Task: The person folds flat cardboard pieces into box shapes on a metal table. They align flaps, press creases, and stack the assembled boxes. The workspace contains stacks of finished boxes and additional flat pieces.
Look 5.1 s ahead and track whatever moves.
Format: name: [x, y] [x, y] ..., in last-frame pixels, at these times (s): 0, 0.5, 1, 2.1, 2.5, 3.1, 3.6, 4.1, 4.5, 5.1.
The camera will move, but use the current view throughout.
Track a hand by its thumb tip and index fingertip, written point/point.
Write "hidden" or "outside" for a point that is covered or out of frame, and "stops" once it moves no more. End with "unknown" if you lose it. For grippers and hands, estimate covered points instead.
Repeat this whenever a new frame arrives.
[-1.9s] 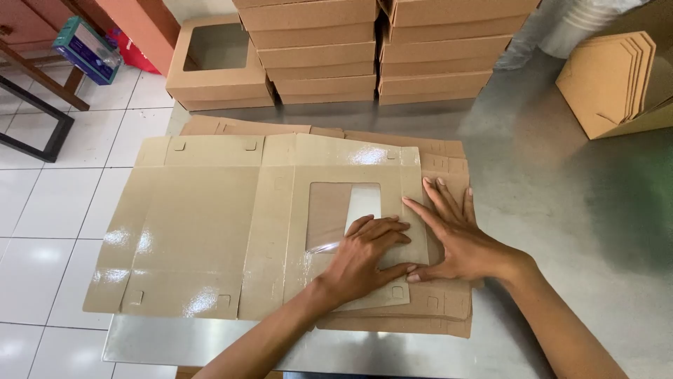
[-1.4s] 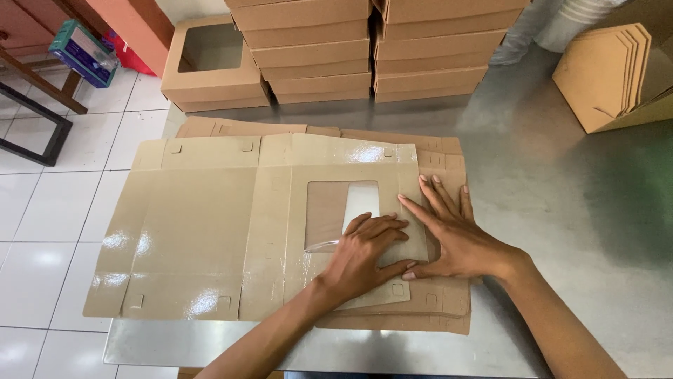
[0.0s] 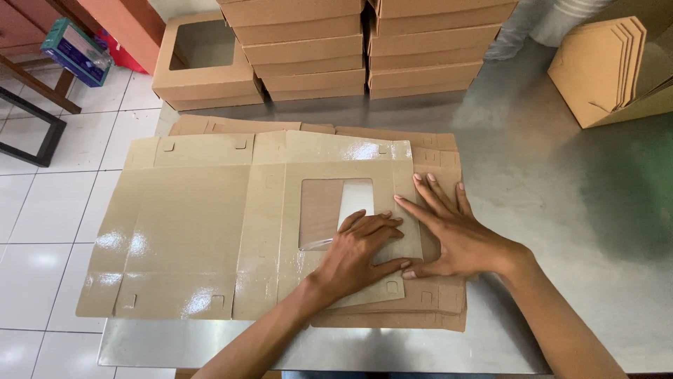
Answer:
left hand: [406, 262]/[401, 236] [405, 263]/[401, 238] [398, 265]/[401, 238] [395, 295]/[396, 257] [398, 294]/[398, 240] [399, 302]/[398, 210] [400, 299]/[398, 213] [397, 295]/[398, 205] stops
right hand: [402, 283]/[398, 202] [408, 280]/[399, 205] [395, 280]/[396, 202] [406, 196]/[410, 163] [408, 189]/[408, 183] [421, 192]/[408, 188] [400, 183]/[412, 150] [395, 185]/[411, 152] [407, 182]/[407, 154] [393, 183]/[412, 149]

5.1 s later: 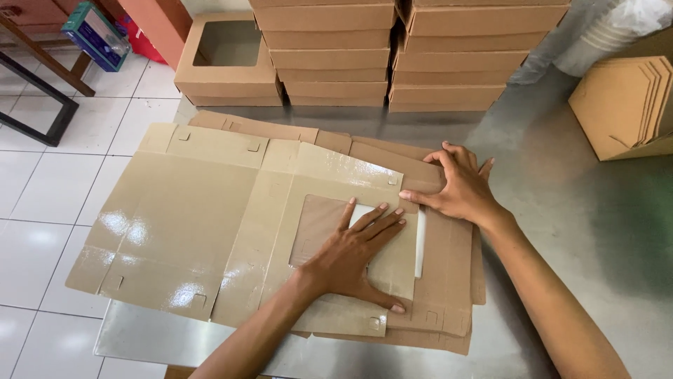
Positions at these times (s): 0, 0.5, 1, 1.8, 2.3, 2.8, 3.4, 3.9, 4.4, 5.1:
flat glossy cardboard box blank with window: [250, 225] [250, 226] [251, 227] [252, 227] [250, 230] [265, 227] [297, 226] [298, 226] [293, 224] [287, 224]
left hand: [398, 314]/[404, 222] [401, 315]/[405, 227] [403, 315]/[405, 227] [403, 315]/[405, 226] [401, 320]/[410, 260] [433, 317]/[419, 320] [434, 300]/[478, 303] [443, 272]/[467, 273] [434, 297]/[439, 271] [437, 297]/[432, 283]
right hand: [405, 198]/[426, 166] [414, 199]/[423, 164] [414, 197]/[422, 162] [409, 196]/[423, 163] [415, 224]/[417, 166] [446, 156]/[443, 169] [495, 174]/[459, 176] [481, 174]/[458, 165] [455, 185]/[437, 169] [440, 184]/[429, 178]

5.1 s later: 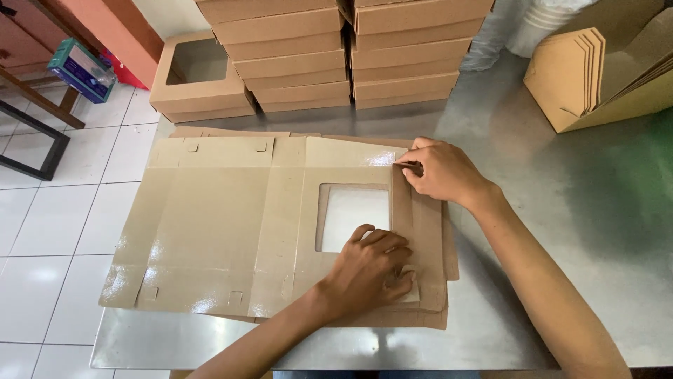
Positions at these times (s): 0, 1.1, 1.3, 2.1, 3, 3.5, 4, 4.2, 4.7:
left hand: [411, 273]/[406, 261] [406, 273]/[407, 192] stops
right hand: [407, 169]/[398, 165] [407, 168]/[404, 164] [409, 166]/[407, 153] [392, 169]/[407, 152] [399, 173]/[405, 148] [392, 171]/[402, 148] [408, 172]/[404, 154] [404, 171]/[404, 153] [386, 221]/[384, 149]

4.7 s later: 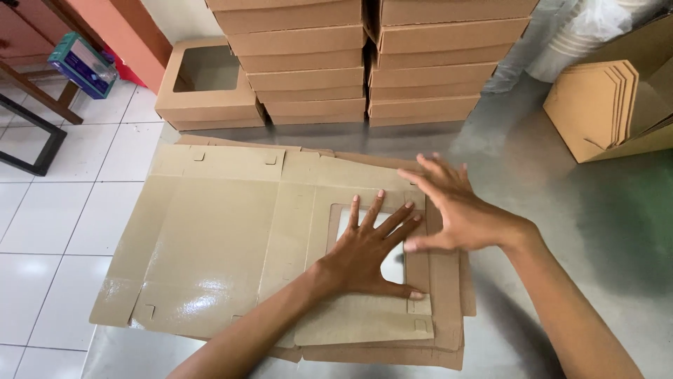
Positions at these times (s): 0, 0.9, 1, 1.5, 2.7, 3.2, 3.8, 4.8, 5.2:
left hand: [418, 302]/[422, 218] [415, 301]/[420, 215] [417, 288]/[418, 215] [413, 295]/[418, 214] [415, 294]/[419, 215] [417, 298]/[419, 215] [413, 294]/[418, 215] [416, 295]/[419, 214] [439, 301]/[425, 258]
right hand: [401, 251]/[400, 173] [407, 312]/[377, 224] [397, 309]/[376, 224] [397, 308]/[375, 222] [394, 311]/[378, 219] [411, 310]/[379, 223] [394, 315]/[379, 217] [401, 314]/[379, 219] [432, 199]/[434, 198]

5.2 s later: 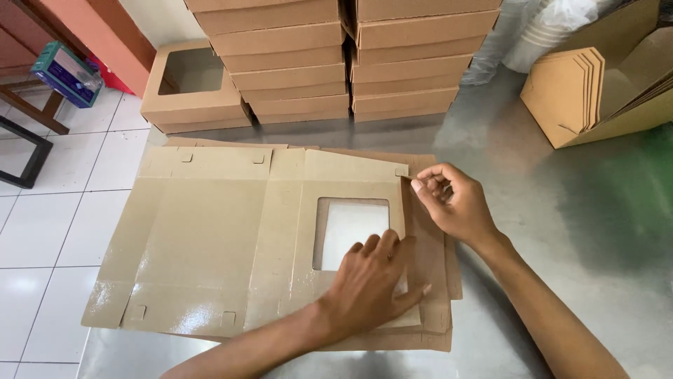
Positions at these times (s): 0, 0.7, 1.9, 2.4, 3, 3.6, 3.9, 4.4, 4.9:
flat glossy cardboard box blank with window: [261, 240] [267, 240] [275, 240] [277, 240] [275, 234] [261, 220] stops
left hand: [427, 285]/[411, 245] [434, 330]/[421, 326] [445, 310]/[432, 304] [439, 296]/[434, 291] [369, 310]/[391, 274] [365, 231]/[365, 230] [366, 231]/[361, 205] stops
right hand: [415, 188]/[418, 187] [415, 189]/[428, 185] [437, 181]/[429, 163] [431, 189]/[432, 189] [422, 182]/[419, 173] [411, 215]/[416, 223] [405, 227]/[407, 212] [323, 305]/[309, 261] [355, 297]/[353, 254]

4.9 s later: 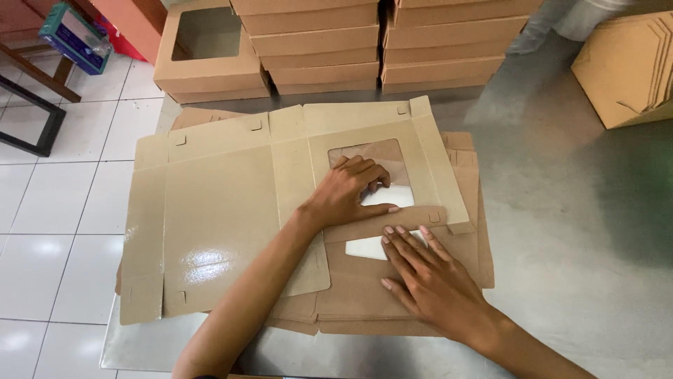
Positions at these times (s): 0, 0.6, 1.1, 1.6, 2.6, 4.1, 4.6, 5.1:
left hand: [397, 210]/[384, 187] [397, 211]/[384, 188] [394, 209]/[386, 186] [391, 210]/[386, 187] [377, 199]/[369, 186] [393, 213]/[383, 188] [378, 203]/[380, 186] [384, 207]/[378, 193]
right hand: [381, 283]/[380, 238] [463, 225]/[465, 206] [433, 228]/[458, 135] [399, 238]/[425, 131] [334, 248]/[363, 141] [394, 231]/[418, 127] [349, 242]/[364, 130] [358, 240]/[374, 139]

